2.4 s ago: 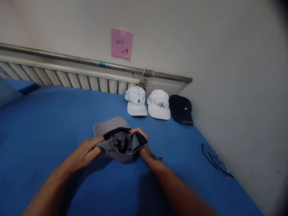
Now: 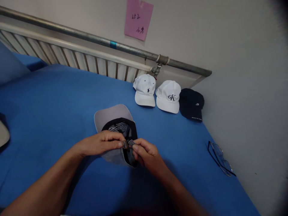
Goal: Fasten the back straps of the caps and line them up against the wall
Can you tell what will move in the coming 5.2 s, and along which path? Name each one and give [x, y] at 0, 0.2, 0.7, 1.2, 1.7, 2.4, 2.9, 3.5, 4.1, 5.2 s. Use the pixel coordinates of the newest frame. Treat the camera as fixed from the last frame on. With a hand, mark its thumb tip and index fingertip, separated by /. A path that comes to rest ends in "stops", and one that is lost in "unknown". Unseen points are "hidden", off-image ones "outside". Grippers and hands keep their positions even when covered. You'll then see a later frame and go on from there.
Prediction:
left hand: [124, 144]/[125, 149] [124, 144]/[125, 149] [126, 147]/[124, 150] [125, 143]/[124, 147] [125, 146]/[125, 150] [126, 150]/[125, 152] [125, 151]/[125, 151] [125, 148]/[121, 149] [127, 151]/[122, 153] [117, 147]/[112, 150]
right hand: [132, 144]/[130, 148] [132, 145]/[131, 150] [127, 149]/[128, 150] [133, 143]/[131, 147] [130, 147]/[129, 153] [128, 154]/[127, 159] [126, 154]/[127, 160] [127, 151]/[128, 158] [124, 160]/[125, 149] [128, 156]/[130, 151]

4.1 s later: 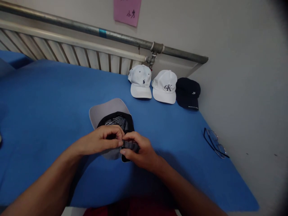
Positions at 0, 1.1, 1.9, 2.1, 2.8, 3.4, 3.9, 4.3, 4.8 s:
left hand: [124, 143]/[120, 145] [113, 139]/[109, 143] [121, 146]/[122, 146] [122, 147]/[122, 147] [121, 145]/[122, 147] [122, 147]/[119, 150] [122, 147]/[120, 150] [121, 148]/[121, 148] [120, 146]/[120, 147]
right hand: [122, 151]/[122, 141] [126, 147]/[128, 142] [127, 150]/[119, 146] [126, 146]/[123, 145] [130, 139]/[129, 141] [129, 141]/[129, 143] [129, 143]/[131, 146] [129, 145]/[129, 143] [126, 145]/[127, 143]

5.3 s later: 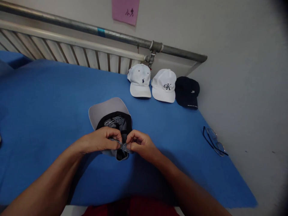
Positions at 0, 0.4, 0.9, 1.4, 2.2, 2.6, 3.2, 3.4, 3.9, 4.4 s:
left hand: [121, 146]/[120, 146] [121, 146]/[119, 146] [121, 146]/[119, 146] [121, 146]/[119, 145] [122, 147]/[119, 146] [122, 145]/[119, 145] [122, 140]/[120, 143] [121, 140]/[120, 139] [122, 139]/[121, 142] [120, 140]/[118, 142]
right hand: [127, 146]/[127, 143] [128, 147]/[128, 144] [128, 147]/[128, 146] [128, 147]/[127, 146] [125, 148]/[125, 147] [123, 146]/[125, 146] stops

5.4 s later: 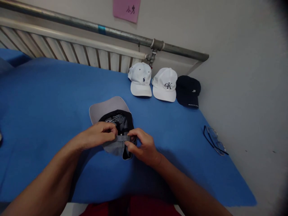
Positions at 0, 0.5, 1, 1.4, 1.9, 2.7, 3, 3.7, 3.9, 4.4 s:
left hand: [115, 136]/[112, 138] [125, 139]/[124, 140] [124, 140]/[125, 140] [124, 139]/[125, 141] [125, 151]/[122, 144] [128, 142]/[127, 141] [128, 141]/[125, 141] [126, 142]/[121, 147] [124, 140]/[120, 145] [121, 142]/[117, 145]
right hand: [127, 141]/[128, 138] [122, 146]/[122, 141] [129, 137]/[128, 135] [126, 148]/[123, 147] [130, 143]/[128, 146] [132, 139]/[132, 141] [134, 138]/[134, 139] [135, 134]/[135, 136] [135, 132]/[133, 135] [137, 136]/[133, 139]

